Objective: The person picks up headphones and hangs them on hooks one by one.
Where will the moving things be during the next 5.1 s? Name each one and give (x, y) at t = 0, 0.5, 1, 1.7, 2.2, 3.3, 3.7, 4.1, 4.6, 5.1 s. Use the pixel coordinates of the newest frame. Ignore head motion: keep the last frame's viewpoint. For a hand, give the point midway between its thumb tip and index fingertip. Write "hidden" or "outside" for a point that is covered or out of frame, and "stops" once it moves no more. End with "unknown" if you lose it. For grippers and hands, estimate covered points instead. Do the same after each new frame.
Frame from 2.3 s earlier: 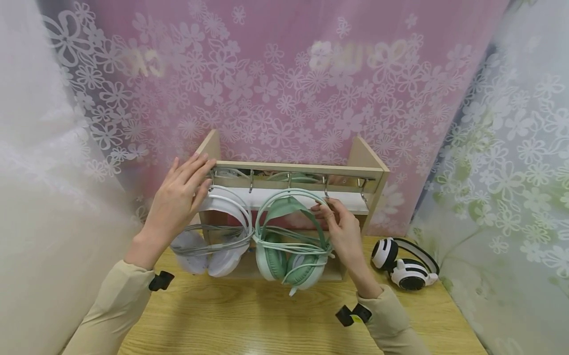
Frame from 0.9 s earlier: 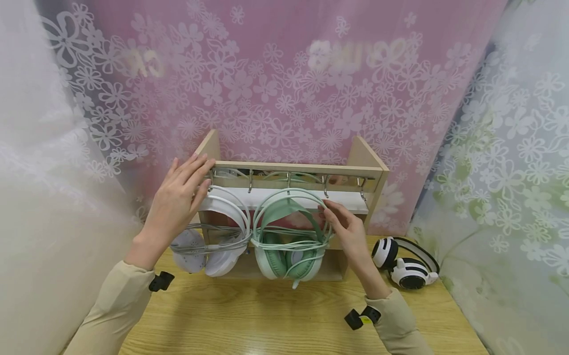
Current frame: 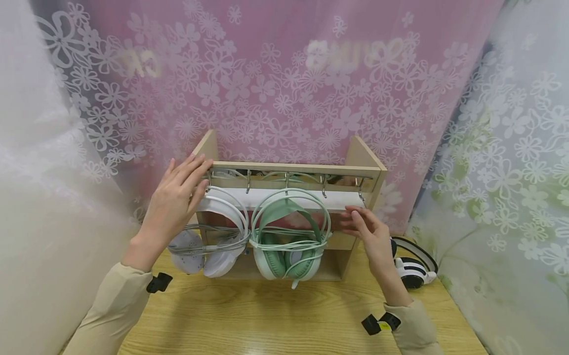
black and white headphones: (411, 266) (411, 266) (411, 266) (411, 266) (400, 262) (398, 261) (395, 266) (392, 274) (388, 282) (387, 282)
right hand: (355, 210) (379, 214) (403, 223) (406, 242) (401, 255) (401, 265) (401, 271) (400, 278) (395, 288) (397, 280)

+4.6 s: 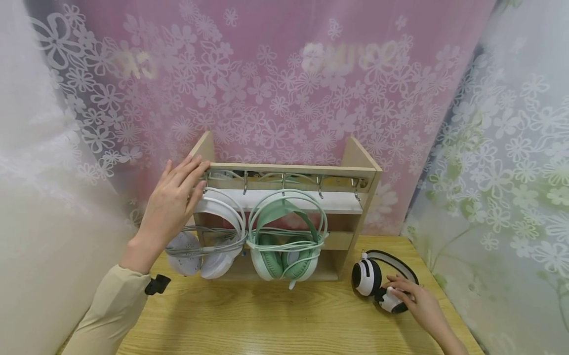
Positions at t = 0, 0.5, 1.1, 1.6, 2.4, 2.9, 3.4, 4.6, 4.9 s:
right hand: (391, 287) (393, 279) (418, 264) (423, 269) (417, 277) (416, 273) (415, 265) stops

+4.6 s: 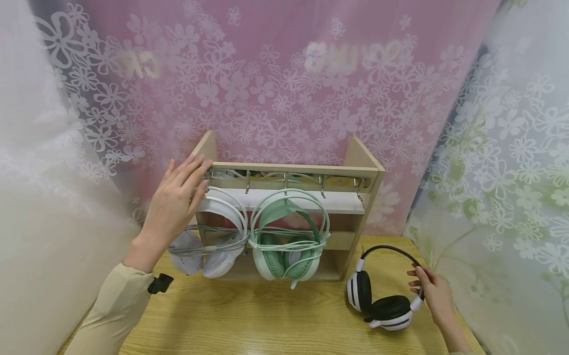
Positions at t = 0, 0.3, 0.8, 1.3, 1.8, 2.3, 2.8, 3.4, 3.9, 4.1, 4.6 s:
black and white headphones: (384, 291) (385, 291) (387, 289) (387, 281) (387, 276) (386, 271) (383, 265) (377, 256) (373, 248) (373, 246) (370, 243)
right hand: (417, 265) (418, 264) (420, 257) (421, 247) (424, 239) (422, 233) (420, 228) (412, 217) (405, 208) (403, 206) (397, 202)

